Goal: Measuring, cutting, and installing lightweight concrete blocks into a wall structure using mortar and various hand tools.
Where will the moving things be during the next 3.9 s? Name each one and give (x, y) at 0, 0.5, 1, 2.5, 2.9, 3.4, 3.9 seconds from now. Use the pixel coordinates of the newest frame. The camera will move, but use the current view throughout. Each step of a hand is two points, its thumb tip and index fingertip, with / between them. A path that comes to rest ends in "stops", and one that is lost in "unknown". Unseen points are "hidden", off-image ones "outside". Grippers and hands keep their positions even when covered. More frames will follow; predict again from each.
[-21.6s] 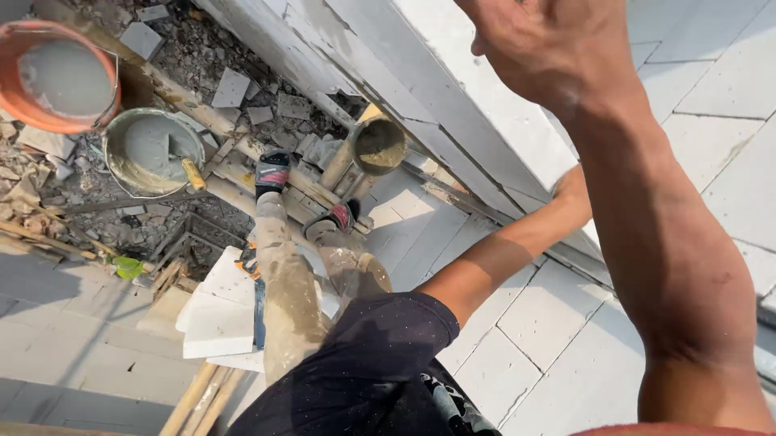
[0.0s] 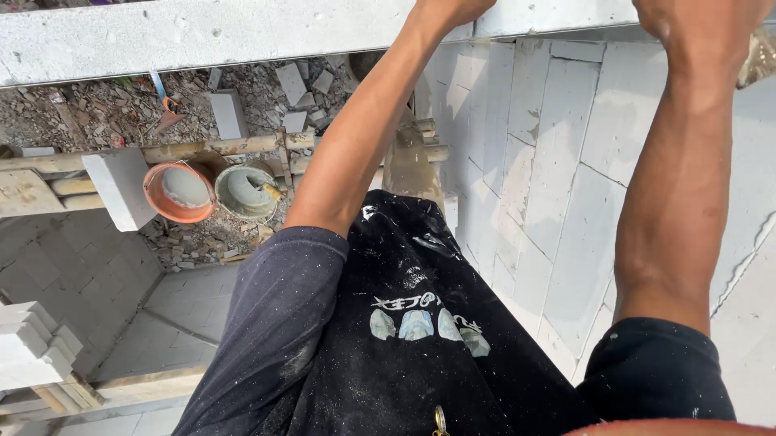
hatchet with wooden handle: hidden outside outside (639, 55) (626, 31) outside outside

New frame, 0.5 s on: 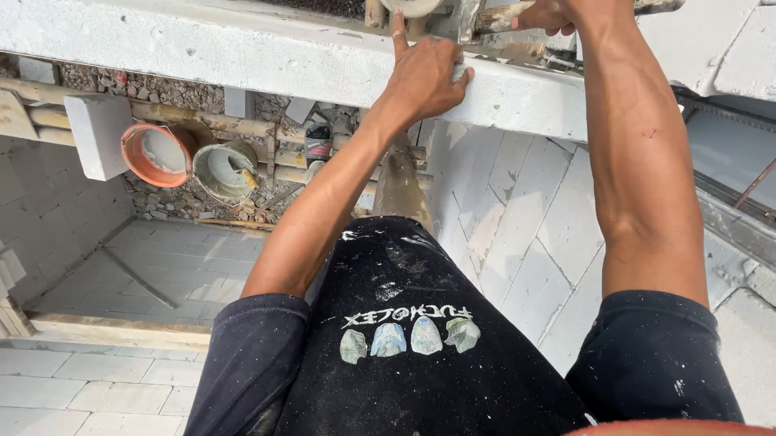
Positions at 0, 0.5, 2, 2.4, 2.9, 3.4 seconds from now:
hatchet with wooden handle: (515, 17) (593, 30) (604, 175) (588, 160) outside outside
left hand: (468, 71)/(451, 67) (478, 73)/(478, 59) (541, 129)/(580, 65) (472, 94)/(463, 62) (471, 62)/(463, 48) (465, 61)/(460, 50)
right hand: (520, 30)/(538, 15) (580, 60)/(603, 16) (568, 187)/(589, 181) (563, 172)/(565, 173) outside (512, 12)/outside

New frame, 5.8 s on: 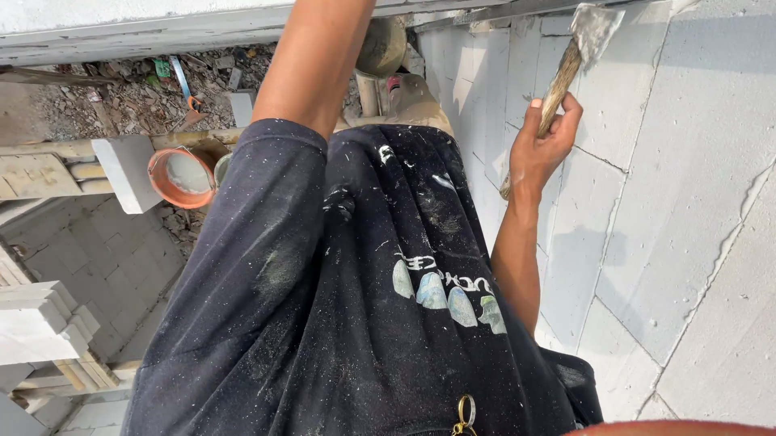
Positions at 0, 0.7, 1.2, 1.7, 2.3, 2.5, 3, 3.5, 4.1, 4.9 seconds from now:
hatchet with wooden handle: (566, 75) (473, 247) (435, 248) (367, 208) outside outside hidden hidden hidden hidden
right hand: (536, 103)/(553, 94) (453, 250)/(455, 251) (416, 253)/(422, 260) (368, 232)/(372, 217) (41, 69)/(37, 46) (9, 52)/outside (81, 93)/(46, 56) (402, 202)/(414, 197) (406, 178)/(408, 164) (262, 180)/(258, 167)

